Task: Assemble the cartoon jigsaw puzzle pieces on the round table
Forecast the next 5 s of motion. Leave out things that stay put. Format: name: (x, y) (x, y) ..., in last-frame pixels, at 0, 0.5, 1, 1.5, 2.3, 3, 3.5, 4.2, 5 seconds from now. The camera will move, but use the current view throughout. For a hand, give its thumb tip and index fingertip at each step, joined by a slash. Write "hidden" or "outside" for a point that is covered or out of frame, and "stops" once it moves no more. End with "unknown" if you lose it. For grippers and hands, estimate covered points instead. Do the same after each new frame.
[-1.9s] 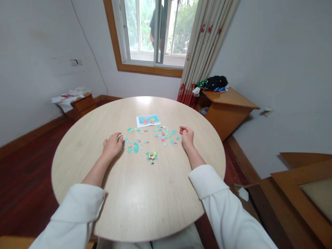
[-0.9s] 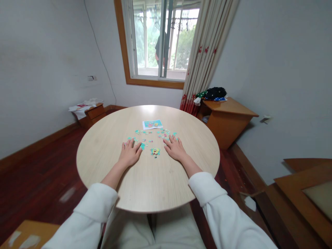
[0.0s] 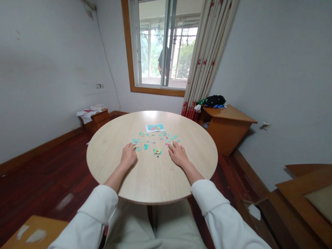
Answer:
left hand: (133, 150)/(136, 145) (132, 153)/(135, 152) (128, 160)/(130, 159) (129, 148)/(130, 145) (118, 149)/(122, 152) (132, 153)/(128, 148) (139, 147)/(137, 144) (126, 159)/(125, 153) (148, 142)/(148, 139)

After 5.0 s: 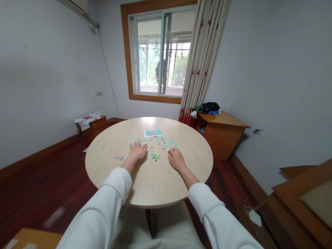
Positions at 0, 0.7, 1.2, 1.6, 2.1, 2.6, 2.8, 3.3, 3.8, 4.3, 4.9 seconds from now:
left hand: (146, 147)/(146, 145) (132, 157)/(134, 155) (127, 166)/(128, 164) (129, 166)/(131, 167) (130, 165)/(132, 162) (132, 174)/(133, 165) (135, 174)/(133, 164) (132, 164)/(127, 157) (127, 159)/(127, 154) stops
right hand: (170, 153)/(168, 154) (170, 153)/(167, 154) (154, 150)/(150, 144) (166, 155)/(163, 150) (151, 178)/(149, 170) (158, 158)/(153, 149) (169, 154)/(166, 148) (165, 157)/(163, 155) (150, 178)/(149, 172) (131, 170)/(127, 161) (171, 154)/(171, 149)

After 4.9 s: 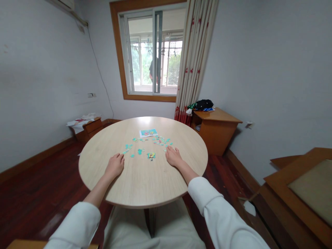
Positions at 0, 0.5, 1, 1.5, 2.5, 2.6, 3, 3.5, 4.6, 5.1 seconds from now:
left hand: (123, 158)/(124, 156) (120, 156)/(123, 157) (105, 154)/(111, 153) (129, 160)/(121, 154) (126, 162)/(125, 156) (127, 162)/(125, 156) (126, 162)/(126, 155) (125, 162)/(128, 159) (126, 161)/(127, 162) (126, 162)/(128, 155)
right hand: (167, 153)/(167, 148) (167, 170)/(166, 163) (121, 176)/(120, 167) (155, 147)/(156, 142) (148, 143)/(147, 144) (146, 144)/(145, 146) (136, 150)/(135, 153) (134, 159)/(129, 158) (139, 148)/(137, 141) (135, 148)/(131, 142)

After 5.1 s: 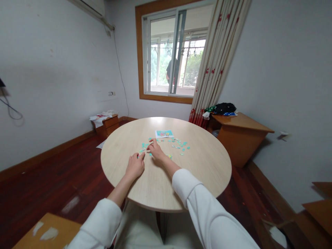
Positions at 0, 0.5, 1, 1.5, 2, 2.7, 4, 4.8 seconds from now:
left hand: (142, 159)/(143, 153) (141, 160)/(142, 158) (140, 161)/(141, 157) (134, 158)/(135, 156) (142, 152)/(144, 153) (146, 165)/(150, 168) (147, 176)/(153, 170) (152, 176)/(156, 170)
right hand: (151, 147)/(148, 141) (162, 146)/(161, 142) (162, 144)/(161, 145) (172, 150)/(170, 154) (174, 156)/(172, 153) (176, 160)/(176, 162) (156, 179)/(155, 168) (161, 179)/(157, 171)

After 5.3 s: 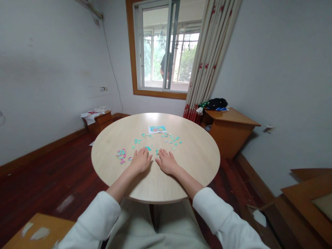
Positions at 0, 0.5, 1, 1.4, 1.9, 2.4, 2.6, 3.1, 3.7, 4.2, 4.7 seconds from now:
left hand: (151, 156)/(148, 151) (150, 152)/(147, 149) (149, 151)/(146, 148) (148, 148)/(146, 145) (151, 153)/(148, 148) (152, 152)/(150, 147) (153, 153)/(150, 148) (152, 155)/(149, 149) (150, 166)/(148, 159) (140, 162)/(138, 154) (136, 160)/(137, 154)
right hand: (156, 159)/(159, 151) (156, 158)/(158, 151) (157, 158)/(158, 151) (156, 158)/(158, 151) (156, 158)/(157, 151) (156, 157)/(157, 149) (161, 149)/(162, 144) (159, 144)/(162, 145) (165, 159)/(167, 154) (154, 175)/(151, 167) (151, 165)/(147, 158)

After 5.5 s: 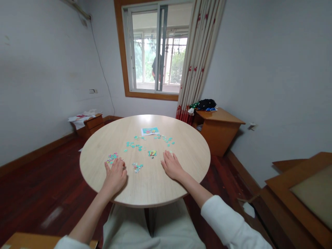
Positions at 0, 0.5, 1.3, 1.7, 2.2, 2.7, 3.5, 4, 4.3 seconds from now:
small bunch of turquoise and white puzzle pieces: (165, 139) (165, 139) (162, 138) (160, 138) (159, 147) (157, 164) hidden hidden hidden
left hand: (122, 170)/(125, 167) (122, 170)/(125, 166) (124, 170)/(126, 162) (123, 171)/(127, 163) (124, 170)/(127, 163) (125, 169)/(128, 162) (137, 171)/(139, 163) stops
right hand: (162, 161)/(163, 153) (162, 148)/(165, 142) (161, 143)/(164, 138) (160, 139)/(164, 137) (156, 151)/(159, 146) (155, 178)/(158, 166) (140, 174)/(142, 160) (140, 180)/(144, 166) (140, 181)/(140, 166)

